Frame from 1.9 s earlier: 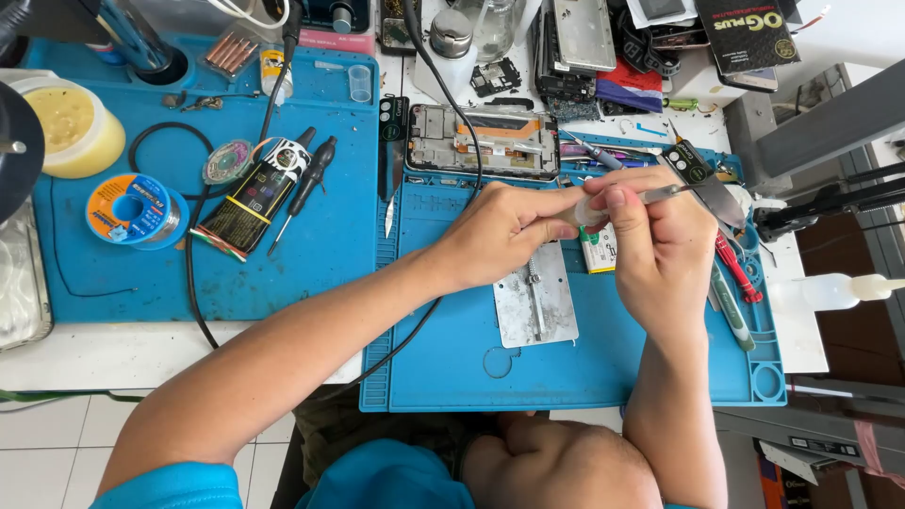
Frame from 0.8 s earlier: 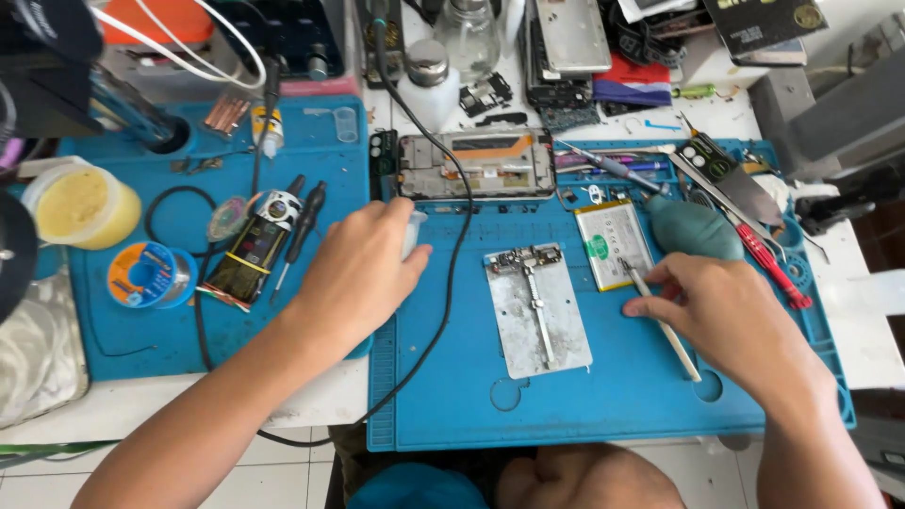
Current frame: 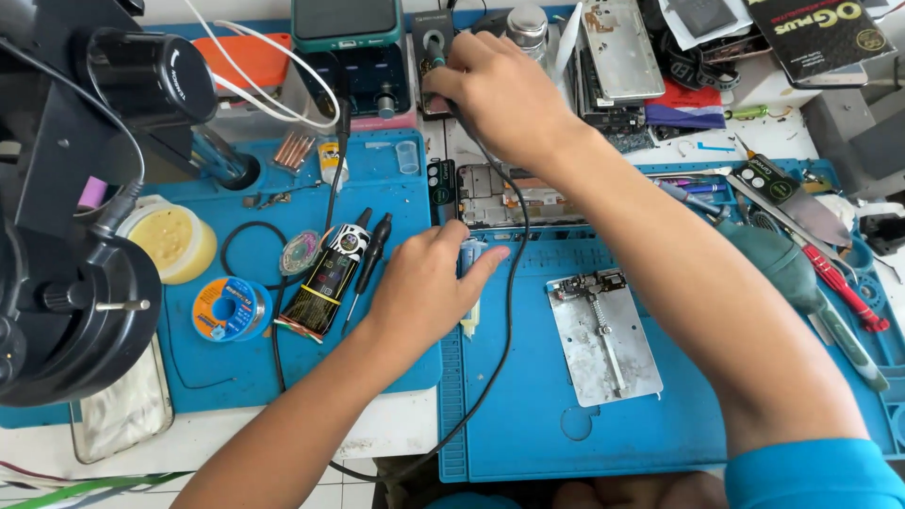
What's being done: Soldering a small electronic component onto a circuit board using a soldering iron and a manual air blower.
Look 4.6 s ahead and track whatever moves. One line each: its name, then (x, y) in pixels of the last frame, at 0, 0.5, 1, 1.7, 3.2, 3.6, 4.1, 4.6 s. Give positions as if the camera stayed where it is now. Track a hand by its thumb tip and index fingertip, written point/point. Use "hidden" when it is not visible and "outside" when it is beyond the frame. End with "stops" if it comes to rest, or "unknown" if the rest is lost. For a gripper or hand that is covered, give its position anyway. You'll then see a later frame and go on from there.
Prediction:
slim silver-handled scalpel: (765, 356) (783, 358) stops
black soldering iron with green ring: (441, 68) (790, 225) (739, 309) (717, 291) (826, 248) (810, 276) (772, 275) (731, 282)
dark green rubber air blower: (772, 263) (772, 263) (772, 263) (772, 263) (761, 245) (694, 310) (505, 315) (544, 336)
left hand: (505, 255)/(460, 258) (502, 258)/(471, 239) (517, 279)/(493, 228) (552, 344)/(547, 317) (548, 324)/(547, 292) (604, 353)/(612, 327) (569, 352)/(532, 242) (587, 336)/(581, 310)
right hand: (440, 96)/(434, 86) (857, 288)/outside (730, 327)/(736, 294) (680, 310)/(691, 296) (774, 281)/(788, 259) (722, 347)/(761, 311) (823, 294)/(697, 255) (681, 299)/(689, 285)

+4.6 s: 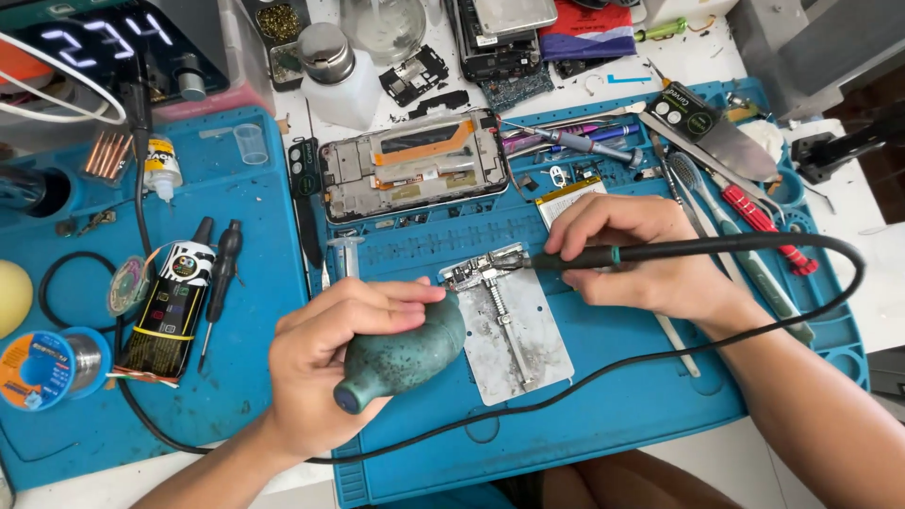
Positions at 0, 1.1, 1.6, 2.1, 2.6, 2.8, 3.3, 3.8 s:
black soldering iron with green ring: (611, 256) (604, 263) (603, 265) (602, 265) stops
dark green rubber air blower: (404, 348) (428, 345) stops
left hand: (429, 354)/(417, 325) (421, 346)/(438, 332) (425, 335)/(434, 302) (415, 341)/(438, 324) (420, 335)/(440, 308) (415, 337)/(435, 327) (412, 333)/(430, 313) (406, 344)/(429, 320)
right hand: (565, 278)/(570, 262) (560, 284)/(564, 283) (557, 286)/(563, 285) (557, 287)/(561, 284) stops

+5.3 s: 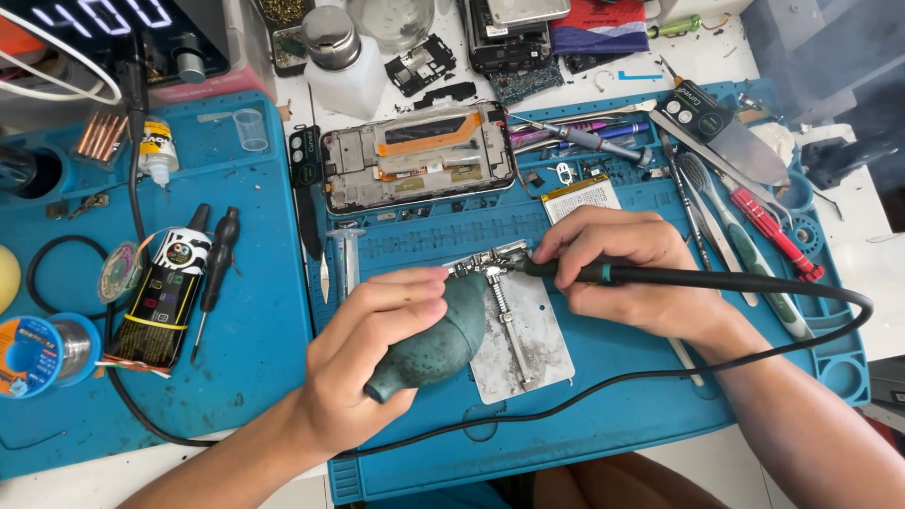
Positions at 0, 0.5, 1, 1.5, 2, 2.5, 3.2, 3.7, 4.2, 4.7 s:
left hand: (422, 334)/(438, 309) (417, 343)/(428, 323) (412, 338)/(440, 311) (426, 331)/(435, 298) (421, 335)/(438, 313) (431, 338)/(439, 317) (434, 343)/(440, 327) (425, 328)/(433, 297) (434, 340)/(434, 320) (440, 334)/(436, 315)

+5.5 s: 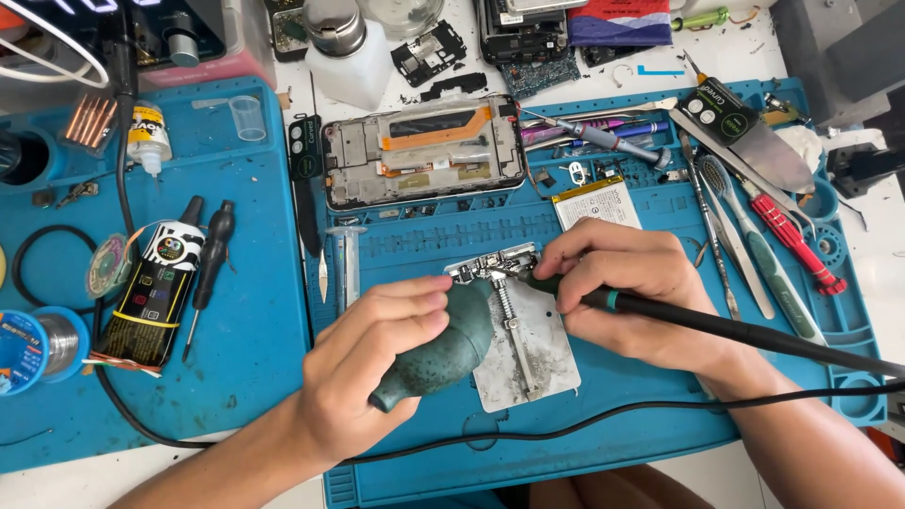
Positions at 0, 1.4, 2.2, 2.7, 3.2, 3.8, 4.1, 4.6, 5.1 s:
black soldering iron with green ring: (611, 300) (635, 288) (622, 296) (617, 308) stops
left hand: (447, 344)/(444, 317) (446, 336)/(445, 308) (446, 345)/(445, 318) (448, 343)/(434, 296) (454, 349)/(449, 317) (456, 351)/(446, 319) (442, 340)/(443, 313) (415, 336)/(448, 316) (447, 324)/(446, 329)
right hand: (556, 304)/(565, 317) (567, 293)/(587, 286) (564, 301)/(572, 299) (563, 305)/(573, 310) (562, 305)/(573, 313) stops

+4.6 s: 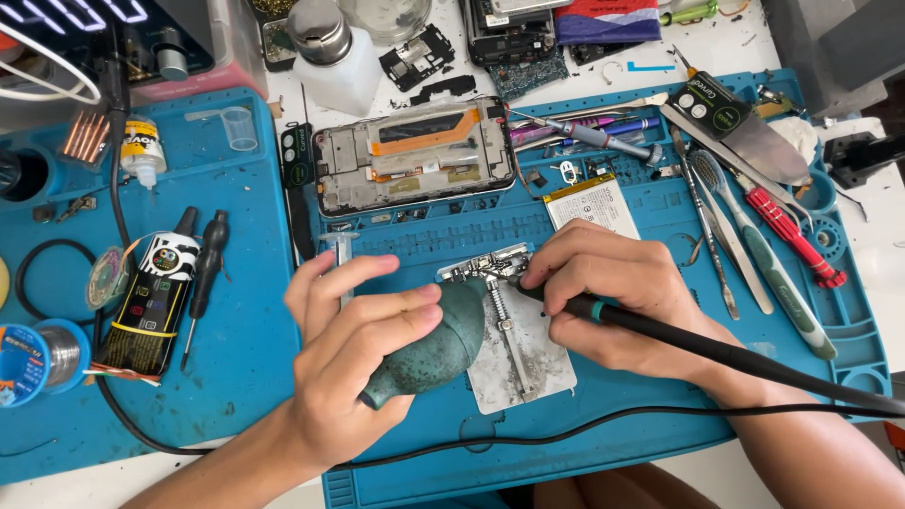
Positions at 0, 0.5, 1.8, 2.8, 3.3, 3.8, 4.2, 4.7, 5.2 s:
left hand: (402, 341)/(433, 320) (433, 328)/(432, 333) (424, 329)/(421, 318) (434, 337)/(432, 334) (416, 325)/(434, 335) (433, 331)/(432, 332) (445, 336)/(437, 343) (435, 333)/(435, 337) (418, 325)/(442, 321)
right hand: (547, 304)/(555, 317) (548, 307)/(557, 319) (526, 308)/(548, 306) (535, 312)/(554, 307) (535, 306)/(556, 304) (547, 302)/(566, 295) (548, 302)/(568, 295) (549, 300)/(568, 293) (549, 303)/(562, 298)

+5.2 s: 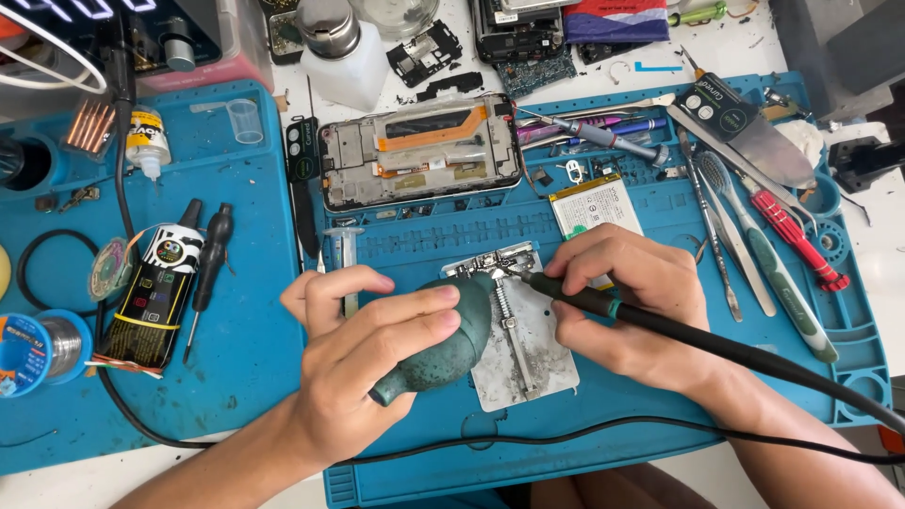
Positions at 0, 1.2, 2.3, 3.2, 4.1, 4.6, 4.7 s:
black soldering iron with green ring: (612, 308) (619, 320) (604, 330) (603, 321) (615, 315) stops
left hand: (425, 321)/(451, 317) (426, 322)/(452, 318) (438, 324)/(443, 332) (441, 324)/(439, 329) (430, 319)/(450, 323) (433, 332)/(445, 342) (452, 337)/(449, 332)
right hand: (557, 302)/(571, 296) (562, 301)/(571, 320) (549, 307)/(561, 313) (544, 305)/(565, 303) (555, 304)/(571, 302) (561, 305)/(568, 308) (559, 306)/(568, 309)

